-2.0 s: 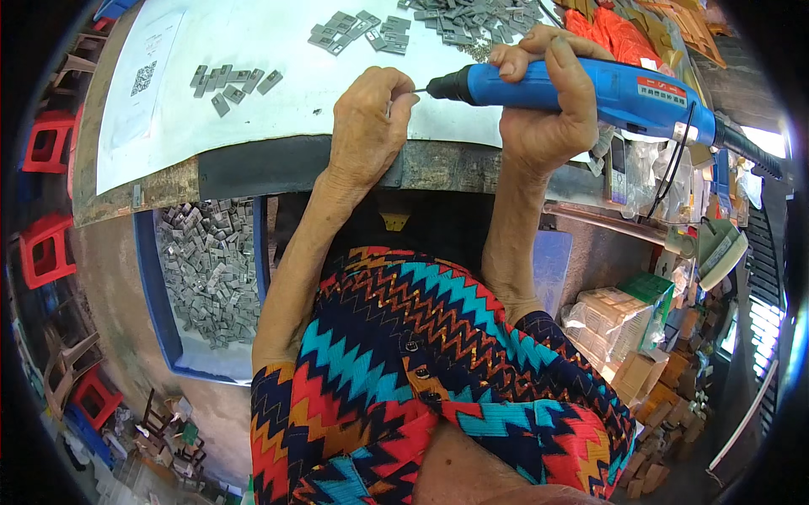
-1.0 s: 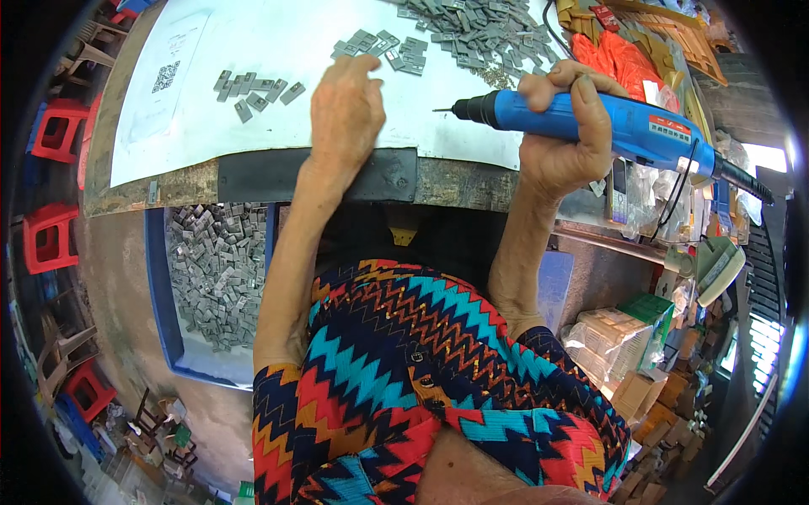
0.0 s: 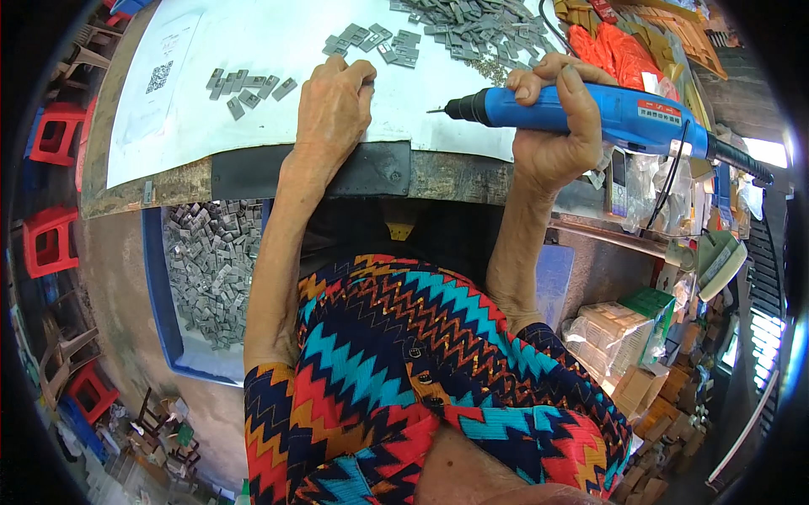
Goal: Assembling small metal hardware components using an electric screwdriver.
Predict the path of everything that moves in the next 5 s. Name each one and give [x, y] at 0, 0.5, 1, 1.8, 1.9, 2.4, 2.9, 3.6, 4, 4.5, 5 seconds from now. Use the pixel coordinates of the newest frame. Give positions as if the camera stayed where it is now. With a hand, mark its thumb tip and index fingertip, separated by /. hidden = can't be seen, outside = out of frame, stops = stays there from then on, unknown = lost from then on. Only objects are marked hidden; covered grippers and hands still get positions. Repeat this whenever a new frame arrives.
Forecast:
blue electric screwdriver: [592, 114] [587, 115] [590, 118] [541, 54] [521, 39] [455, 9] [440, 6] [429, 7] [429, 8] [417, 9] [459, 41]
small grey metal plate: hidden [351, 107] [359, 98] [371, 97] [369, 99] [377, 99] [379, 100] [381, 99] [379, 98] [380, 101] [369, 102]
left hand: [367, 86]/[369, 74] [343, 107]/[339, 97] [348, 97]/[345, 88] [360, 100]/[355, 92] [359, 101]/[353, 95] [362, 103]/[353, 98] [362, 103]/[355, 99] [364, 104]/[357, 98] [364, 105]/[358, 98] [363, 105]/[357, 98] [362, 106]/[353, 103]
right hand: [565, 80]/[580, 58] [570, 82]/[570, 64] [572, 86]/[572, 67] [501, 29]/[497, 3] [474, 5]/outside outside outside outside outside [345, 20]/[371, 3] [371, 49]/[409, 7]

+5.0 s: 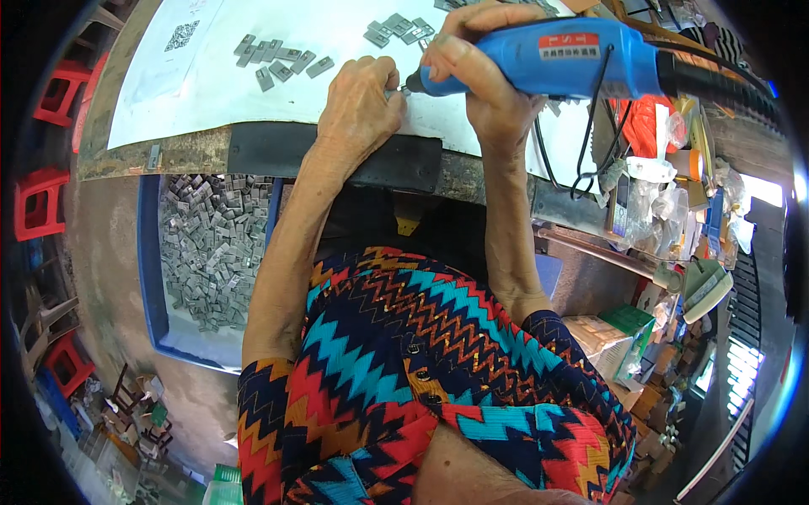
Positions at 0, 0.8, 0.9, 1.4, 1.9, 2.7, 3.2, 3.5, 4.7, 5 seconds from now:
blue electric screwdriver: [537, 59] [629, 138] [635, 143] [639, 161] [639, 169] [644, 146] [647, 149] [646, 148] [639, 141] [639, 142]
small grey metal plate: [399, 92] [354, 70] [332, 57] stops
small grey metal plate: [375, 38] [375, 38] [375, 38] [375, 38] [403, 48] [411, 80] stops
left hand: [396, 96]/[388, 90] [345, 77]/[337, 75] [326, 67]/[322, 62] [360, 49]/[361, 34] [393, 53]/[399, 39] [401, 82]/[399, 70] [404, 84]/[408, 72] [455, 100]/[467, 85] [483, 107]/[485, 96] [487, 104]/[485, 94]
right hand: [451, 43]/[496, 14] [608, 107]/[623, 91] [617, 112]/[632, 102] [625, 133]/[637, 125] [623, 138]/[636, 132] [624, 111]/[637, 105] [632, 113]/[639, 111] [627, 114]/[638, 106] [625, 111]/[632, 94] [623, 111]/[631, 96]

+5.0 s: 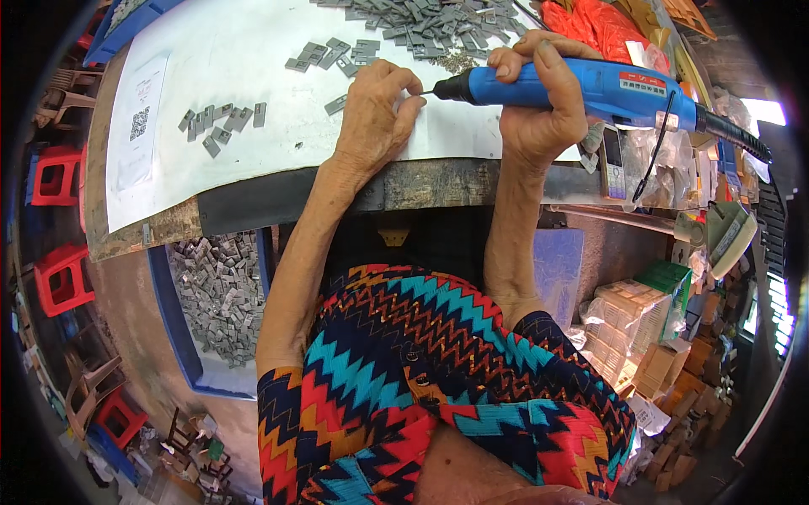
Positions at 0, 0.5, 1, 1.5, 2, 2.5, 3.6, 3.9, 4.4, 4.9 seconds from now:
blue electric screwdriver: [582, 88] [579, 89] [586, 91] [581, 86] [529, 54] [439, 15] [380, 16] [384, 15] [370, 22] [438, 44]
small grey metal plate: [336, 106] [336, 106] [336, 106] [339, 105] [344, 104] [349, 104] stops
left hand: [420, 102]/[415, 92] [419, 102]/[415, 92] [419, 106]/[416, 93] [343, 104]/[341, 90] [335, 111]/[330, 100] [336, 111]/[335, 104] [345, 114]/[340, 106] [344, 116]/[339, 106] [346, 116]/[340, 106] [338, 111]/[349, 96]
right hand: [548, 58]/[555, 37] [545, 63]/[547, 42] [558, 64]/[562, 42] [551, 58]/[548, 35] [481, 34]/[474, 10] [372, 1]/outside [313, 20]/outside [317, 26]/outside [335, 41]/[352, 6] [376, 50]/[372, 18]

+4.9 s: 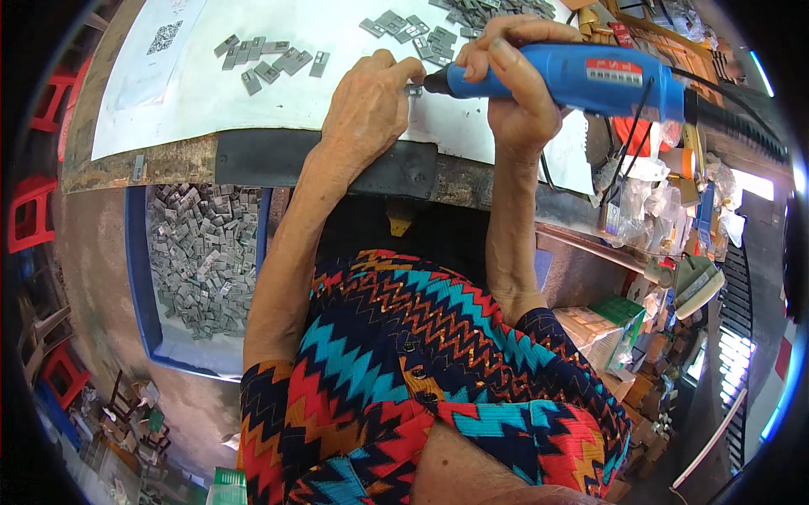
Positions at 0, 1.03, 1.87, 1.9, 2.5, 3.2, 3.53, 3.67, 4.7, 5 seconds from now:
blue electric screwdriver: [566, 77] [585, 115] [604, 125] [607, 128] [639, 198] [664, 328] [650, 365] [646, 372] [624, 366] [635, 375]
left hand: [399, 88]/[414, 77] [397, 91]/[408, 81] [423, 105]/[418, 89] [424, 105]/[419, 90] [428, 143]/[429, 139] [389, 220]/[393, 209] [389, 257]/[397, 245] [388, 264]/[397, 252] [374, 263]/[384, 261] [384, 272]/[390, 276]
right hand: [507, 53]/[518, 25] [533, 98]/[549, 61] [570, 92]/[588, 66] [571, 92]/[590, 67] [658, 200]/[667, 152] [663, 324]/[694, 286] [653, 362]/[687, 330] [645, 372]/[679, 337] [641, 364]/[671, 329] [653, 372]/[678, 338]

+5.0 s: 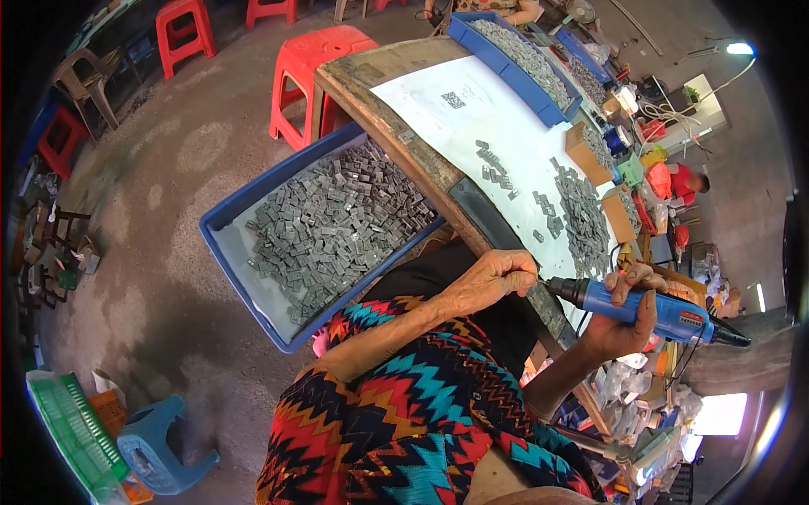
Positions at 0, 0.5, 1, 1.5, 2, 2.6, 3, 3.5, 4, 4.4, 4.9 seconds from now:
blue electric screwdriver: [645, 308] [640, 310] [641, 310] [640, 308] [640, 307] [632, 294] [626, 279] [624, 265] [626, 251] [622, 233] [616, 231]
left hand: [534, 279]/[529, 288] [536, 280]/[530, 289] [536, 282]/[530, 291] [532, 282]/[530, 290] [532, 283]/[533, 289] [515, 258]/[521, 256] [507, 267]/[511, 263] [520, 254]/[526, 249] [534, 238]/[539, 232] [531, 238]/[533, 231] [531, 238]/[530, 233]
right hand: [651, 299]/[653, 277] [647, 297]/[650, 279] [647, 296]/[649, 277] [643, 293]/[649, 273] [643, 294]/[645, 273] [642, 282]/[641, 263] [630, 267]/[623, 253] [626, 253]/[620, 243] [617, 229]/[619, 227] [622, 227]/[619, 223] [601, 205]/[603, 210]

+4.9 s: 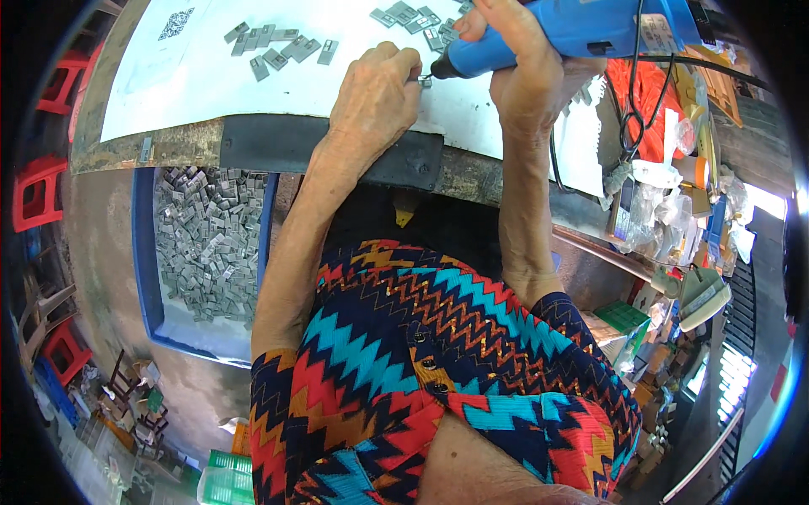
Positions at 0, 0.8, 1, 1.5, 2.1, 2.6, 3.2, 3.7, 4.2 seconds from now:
blue electric screwdriver: [566, 29] [553, 23] [552, 22] [538, 10] [568, 36] [630, 134] [622, 193] [613, 181] [606, 184]
bunch of grey metal plates: [274, 48] [274, 48] [274, 48] [274, 48] [274, 48] [274, 48] [264, 42] [246, 32] [172, 104]
left hand: [414, 82]/[409, 74] [414, 84]/[412, 71] [414, 83]/[413, 71] [414, 86]/[412, 73] [419, 80]/[421, 73] [383, 73]/[381, 62] [344, 46]/[351, 25] [295, 48]/[296, 16] [204, 113]/[197, 93]
right hand: outside outside outside [475, 6]/[499, 5] [483, 23]/outside [626, 125]/[625, 86] [617, 188]/[611, 150] [605, 177]/[600, 145] [602, 178]/[597, 147]

